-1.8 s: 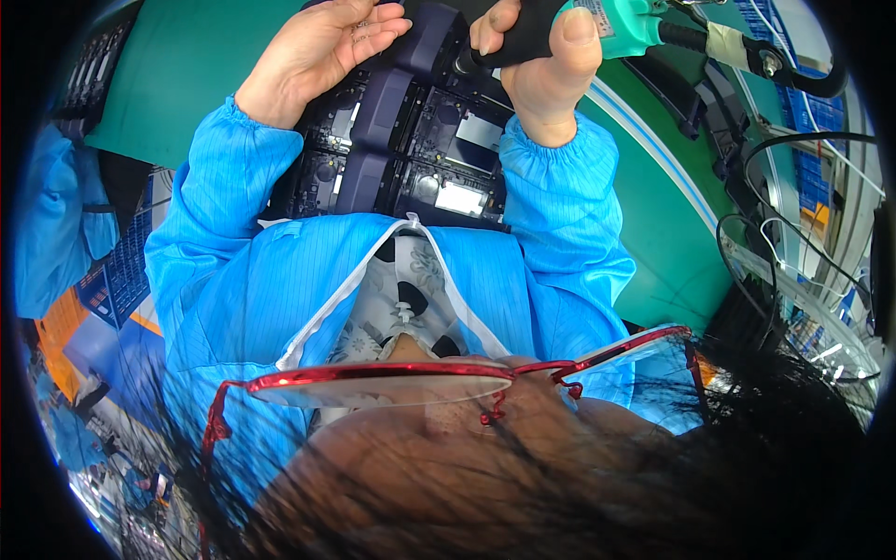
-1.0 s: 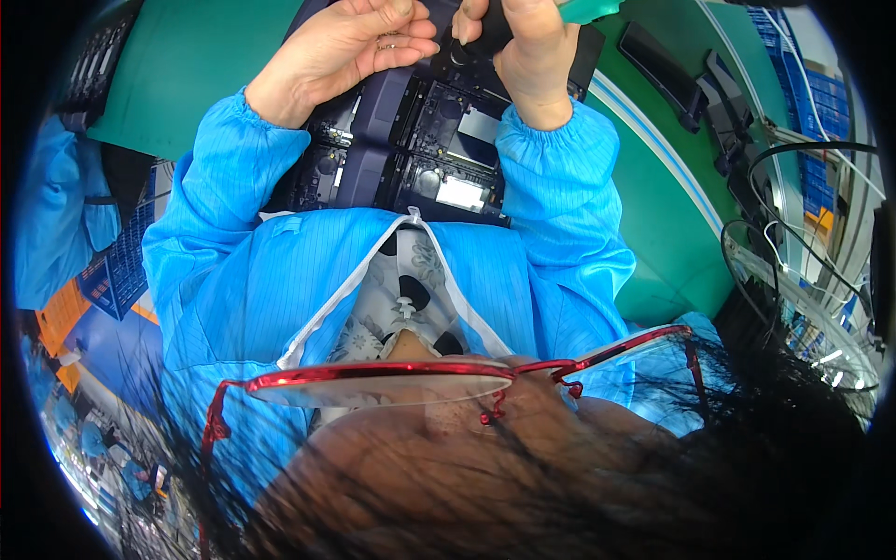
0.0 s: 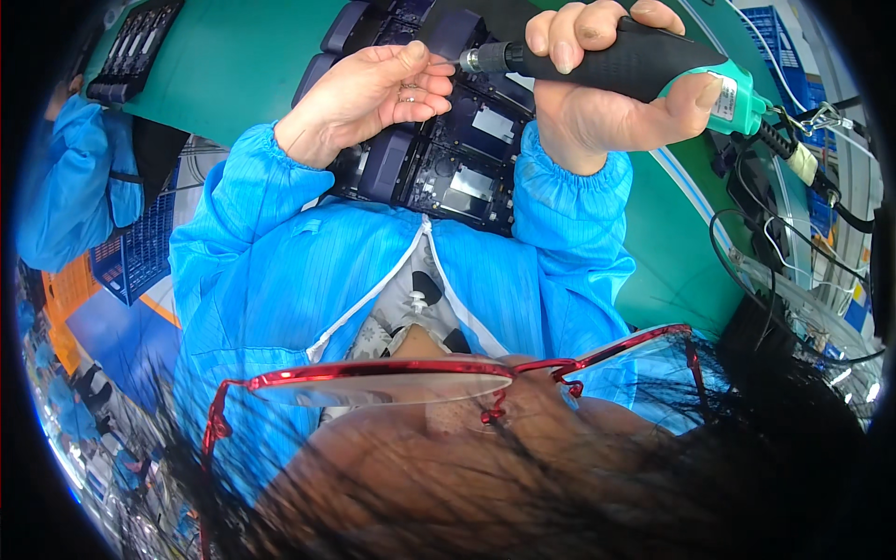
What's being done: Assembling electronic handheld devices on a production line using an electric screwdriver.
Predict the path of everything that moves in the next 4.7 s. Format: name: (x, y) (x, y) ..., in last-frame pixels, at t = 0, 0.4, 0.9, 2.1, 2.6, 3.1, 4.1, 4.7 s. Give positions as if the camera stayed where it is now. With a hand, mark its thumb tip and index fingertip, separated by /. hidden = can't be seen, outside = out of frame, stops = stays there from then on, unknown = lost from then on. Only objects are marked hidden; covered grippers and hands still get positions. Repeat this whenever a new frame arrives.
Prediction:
black and green electric screwdriver: (633, 67) (626, 81) (629, 89) (523, 102) (486, 95) (549, 109) (534, 77) (546, 106)
handful of tiny screws: (409, 97) (411, 102) (417, 103) (364, 93) (367, 107) (366, 130) hidden hidden
left hand: (424, 46)/(446, 69) (421, 50)/(446, 72) (422, 48)/(450, 70) (362, 57)/(391, 54) (358, 71)/(380, 74) (358, 68)/(375, 106) (370, 75)/(380, 121) (404, 103)/(369, 116)
right hand: (745, 118)/(667, 6) (735, 137)/(660, 18) (711, 143)/(653, 36) (516, 102)/(505, 58) (458, 102)/(458, 68) (589, 133)/(547, 54) (652, 97)/(551, 3) (612, 117)/(538, 61)

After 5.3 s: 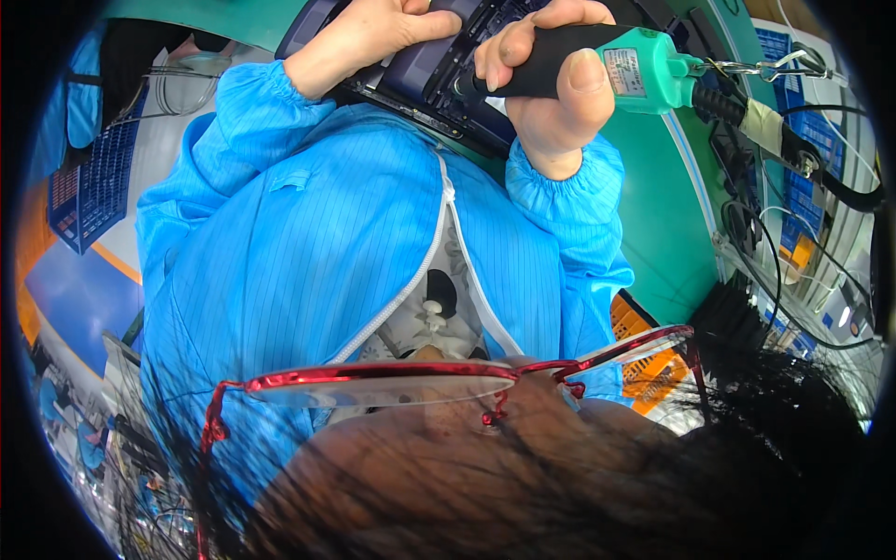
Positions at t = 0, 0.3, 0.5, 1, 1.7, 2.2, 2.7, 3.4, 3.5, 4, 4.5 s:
black and green electric screwdriver: (574, 64) (572, 59) (571, 64) (581, 62) outside (646, 37) (699, 69) hidden hidden hidden hidden
left hand: (463, 22)/(447, 34) (461, 23)/(437, 33) (464, 25)/(431, 34) (469, 28)/(417, 28) outside outside outside outside outside outside outside
right hand: (587, 66)/(553, 13) (581, 59)/(549, 10) (575, 72)/(541, 15) (566, 75)/(539, 24) outside (620, 12)/(619, 8) (699, 40)/(694, 26) unknown

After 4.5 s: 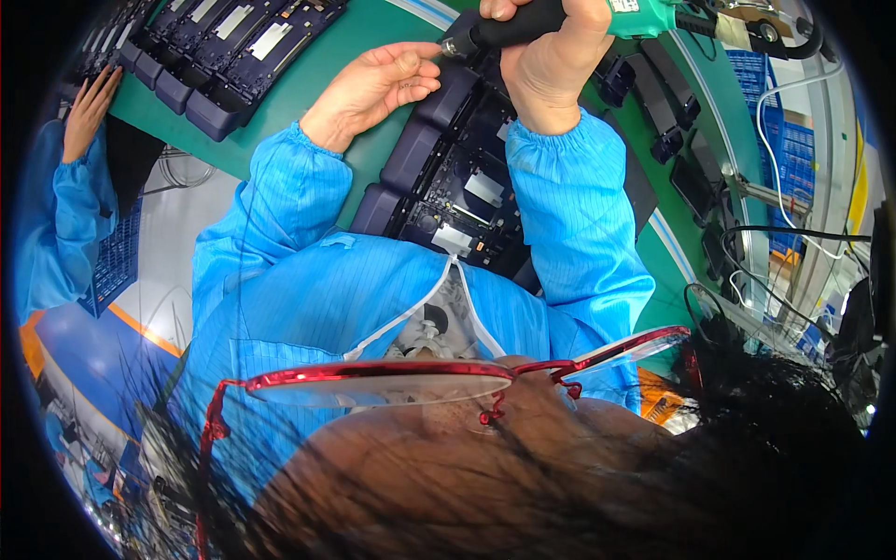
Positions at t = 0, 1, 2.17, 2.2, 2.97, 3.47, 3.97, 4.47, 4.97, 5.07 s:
black and green electric screwdriver: (563, 17) (566, 22) (552, 25) (552, 25) (603, 43) (576, 18) (572, 16) (569, 15) (614, 15) (611, 17)
left hand: (416, 52)/(435, 52) (417, 56)/(433, 58) (419, 54)/(434, 61) (419, 55)/(434, 62) (399, 53)/(409, 55) (401, 53)/(413, 50) (397, 47)/(408, 52) (398, 40)/(411, 54) (407, 43)/(424, 62) (408, 44)/(427, 63)
right hand: outside outside outside outside (605, 12)/outside outside unknown

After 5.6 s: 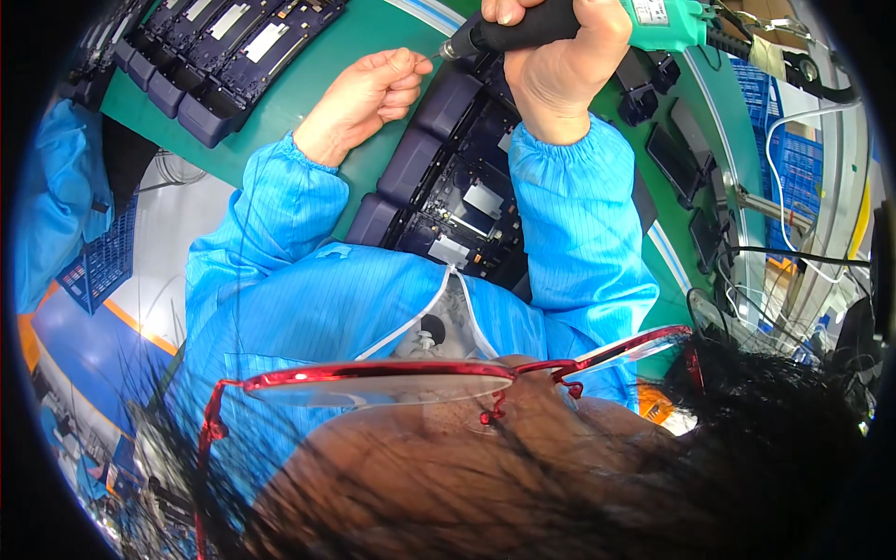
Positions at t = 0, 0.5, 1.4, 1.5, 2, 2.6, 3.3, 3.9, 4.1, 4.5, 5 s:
black and green electric screwdriver: (577, 20) (567, 13) (554, 9) (553, 9) (553, 18) (630, 98) (582, 81) (574, 80) (565, 79) (602, 78) (528, 14)
handful of tiny screws: hidden hidden hidden hidden hidden (388, 86) (395, 89) (397, 89) (398, 87) (404, 96) (408, 99)
left hand: (411, 49)/(427, 72) (413, 48)/(423, 72) (412, 43)/(425, 67) (411, 44)/(424, 68) (413, 48)/(428, 70) (401, 58)/(416, 52) (406, 55)/(425, 60) (405, 53)/(426, 60) (395, 45)/(422, 59) (387, 32)/(440, 65) (375, 23)/(450, 62)
right hand: outside outside outside outside outside (634, 74)/(626, 46) (562, 55)/(565, 40) (550, 55)/(556, 41) (538, 56)/(537, 45) (594, 46)/(590, 20) outside

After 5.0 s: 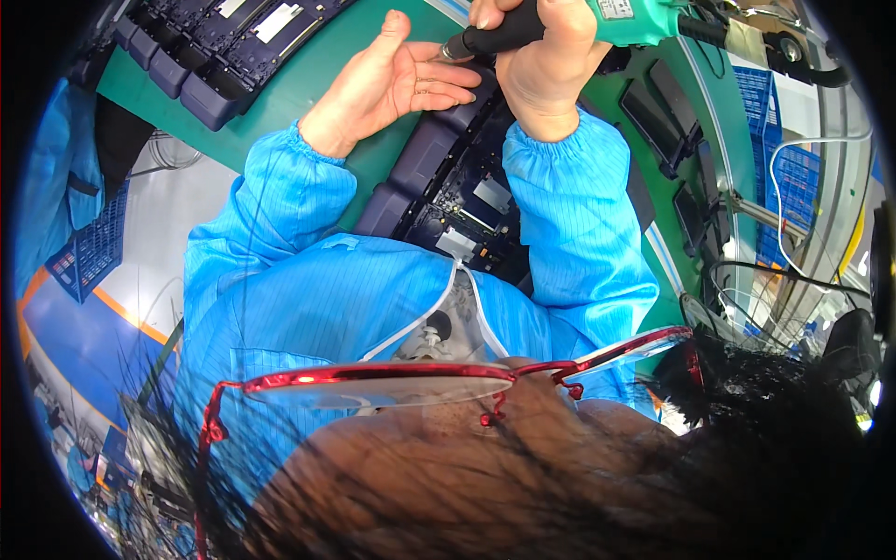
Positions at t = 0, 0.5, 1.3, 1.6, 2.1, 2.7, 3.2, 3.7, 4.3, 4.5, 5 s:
black and green electric screwdriver: (563, 20) (586, 28) (581, 34) (608, 51) (625, 167) (546, 187) (541, 197) (527, 197) (645, 243) stops
left hand: (397, 11)/(467, 55) (428, 46)/(442, 63) (425, 49)/(439, 65) (415, 38)/(434, 39) (386, 38)/(401, 35) (377, 53)/(368, 90) (381, 83)/(378, 103) (388, 91)/(375, 113) (399, 122)/(415, 143) (404, 122)/(427, 150) (396, 117)/(413, 155)
right hand: outside outside outside (637, 18)/outside (632, 132)/(630, 101) (541, 153)/(546, 123) (520, 178)/(529, 149) (487, 179)/(500, 153) (689, 273)/(687, 210) (707, 269)/(714, 206) (702, 263)/(698, 186)

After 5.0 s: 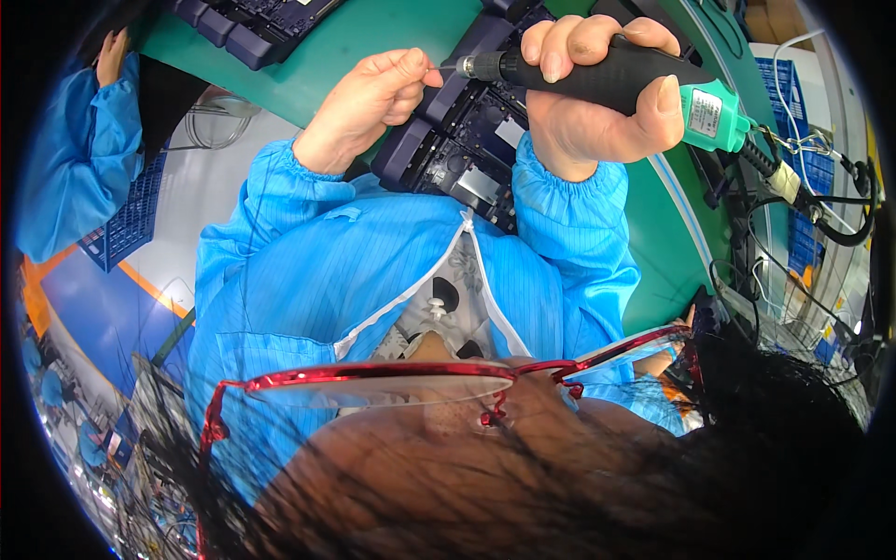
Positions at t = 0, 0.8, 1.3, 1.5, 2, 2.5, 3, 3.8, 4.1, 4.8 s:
black and green electric screwdriver: (623, 84) (620, 86) (610, 95) (616, 132) (525, 195) (474, 147) (469, 139) (822, 226) hidden hidden
left hand: (419, 49)/(434, 82) (424, 48)/(437, 83) (430, 53)/(434, 89) (416, 61)/(391, 89) (440, 112)/(401, 126) (433, 99)/(404, 113) (441, 90)/(411, 103) (418, 62)/(393, 86) (409, 50)/(394, 71) (399, 50)/(392, 78)
right hand: (676, 98)/(641, 26) (672, 109)/(643, 38) (668, 123)/(639, 49) (676, 147)/(645, 83) (516, 194)/(512, 141) (461, 147)/(462, 107) (442, 147)/(447, 112) unknown

